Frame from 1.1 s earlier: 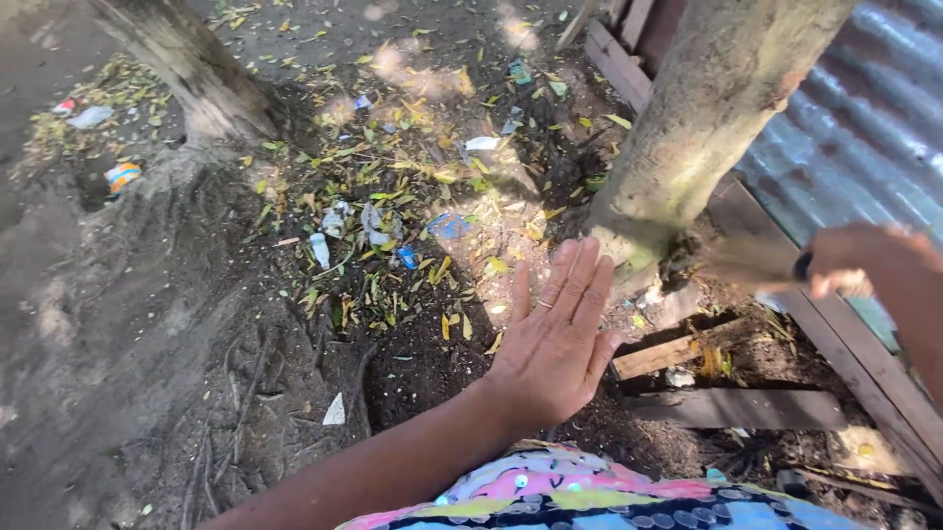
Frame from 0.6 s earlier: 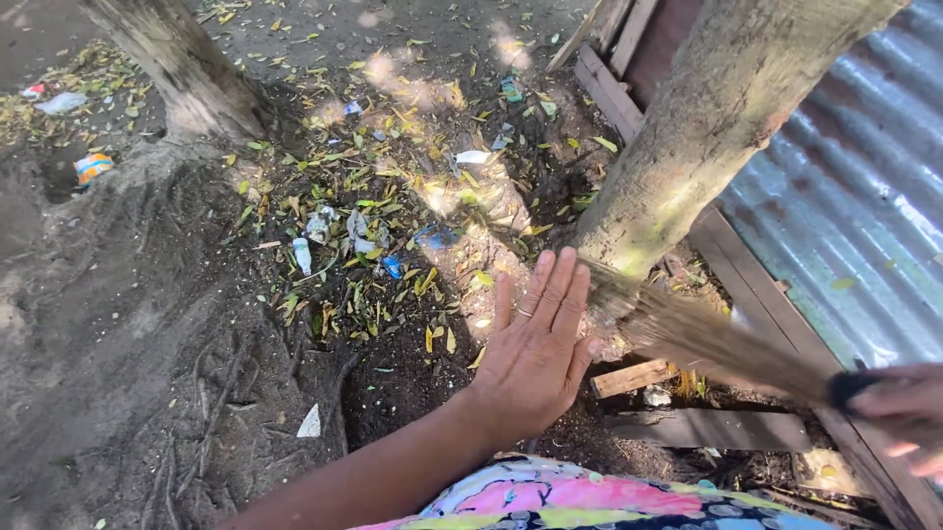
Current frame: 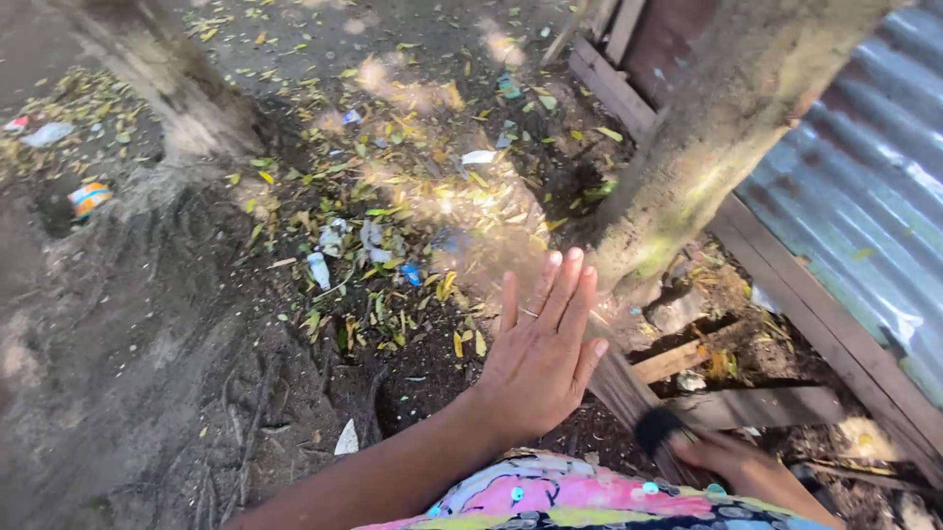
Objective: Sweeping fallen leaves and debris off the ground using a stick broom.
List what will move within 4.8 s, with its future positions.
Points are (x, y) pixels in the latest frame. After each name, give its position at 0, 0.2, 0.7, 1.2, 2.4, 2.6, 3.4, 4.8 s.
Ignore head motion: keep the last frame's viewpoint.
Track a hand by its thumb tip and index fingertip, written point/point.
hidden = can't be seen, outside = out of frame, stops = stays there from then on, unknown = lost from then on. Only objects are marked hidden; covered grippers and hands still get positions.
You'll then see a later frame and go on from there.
stick broom: (616, 383) (626, 391) (506, 241) (513, 242) (455, 307) (443, 321) (506, 320) (529, 252)
left hand: (598, 343)/(583, 268) (578, 341)/(563, 269) (569, 341)/(560, 265) (567, 350)/(548, 273) (538, 367)/(508, 283) (530, 369)/(500, 287) stops
right hand: (643, 407)/(637, 390) (621, 380)/(614, 401) (563, 286)/(537, 287) (550, 265)/(525, 264) (505, 336)/(477, 338) (497, 318)/(457, 317) (502, 323)/(475, 323) (501, 344)/(471, 346)

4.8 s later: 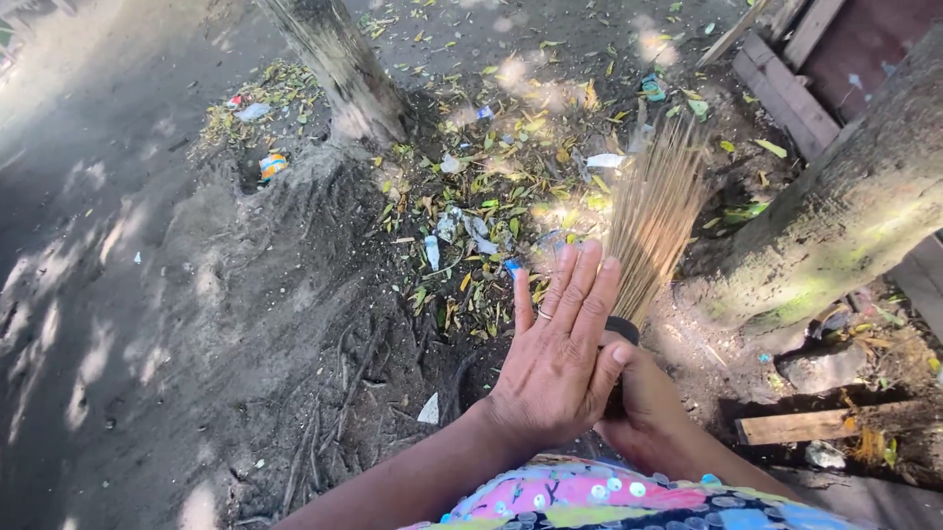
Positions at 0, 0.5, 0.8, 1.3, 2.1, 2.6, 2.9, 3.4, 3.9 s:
stick broom: (645, 243) (647, 272) (628, 389) (581, 219) (531, 232) (547, 331) (582, 227) (519, 316) (431, 302)
left hand: (621, 347)/(605, 262) (626, 340)/(611, 258) (625, 339)/(606, 254) (594, 351)/(570, 273) (467, 394)/(430, 322) (430, 382)/(402, 309) (419, 369)/(397, 298) (436, 316)/(414, 252) (465, 247)/(440, 189)
right hand: (596, 330)/(565, 326) (615, 317)/(591, 321) (623, 361)/(601, 384) (583, 369)/(575, 359) (540, 351)/(544, 350) (579, 349)/(578, 357) (557, 346)/(558, 352) (522, 314)/(519, 325) (523, 283)/(517, 302)

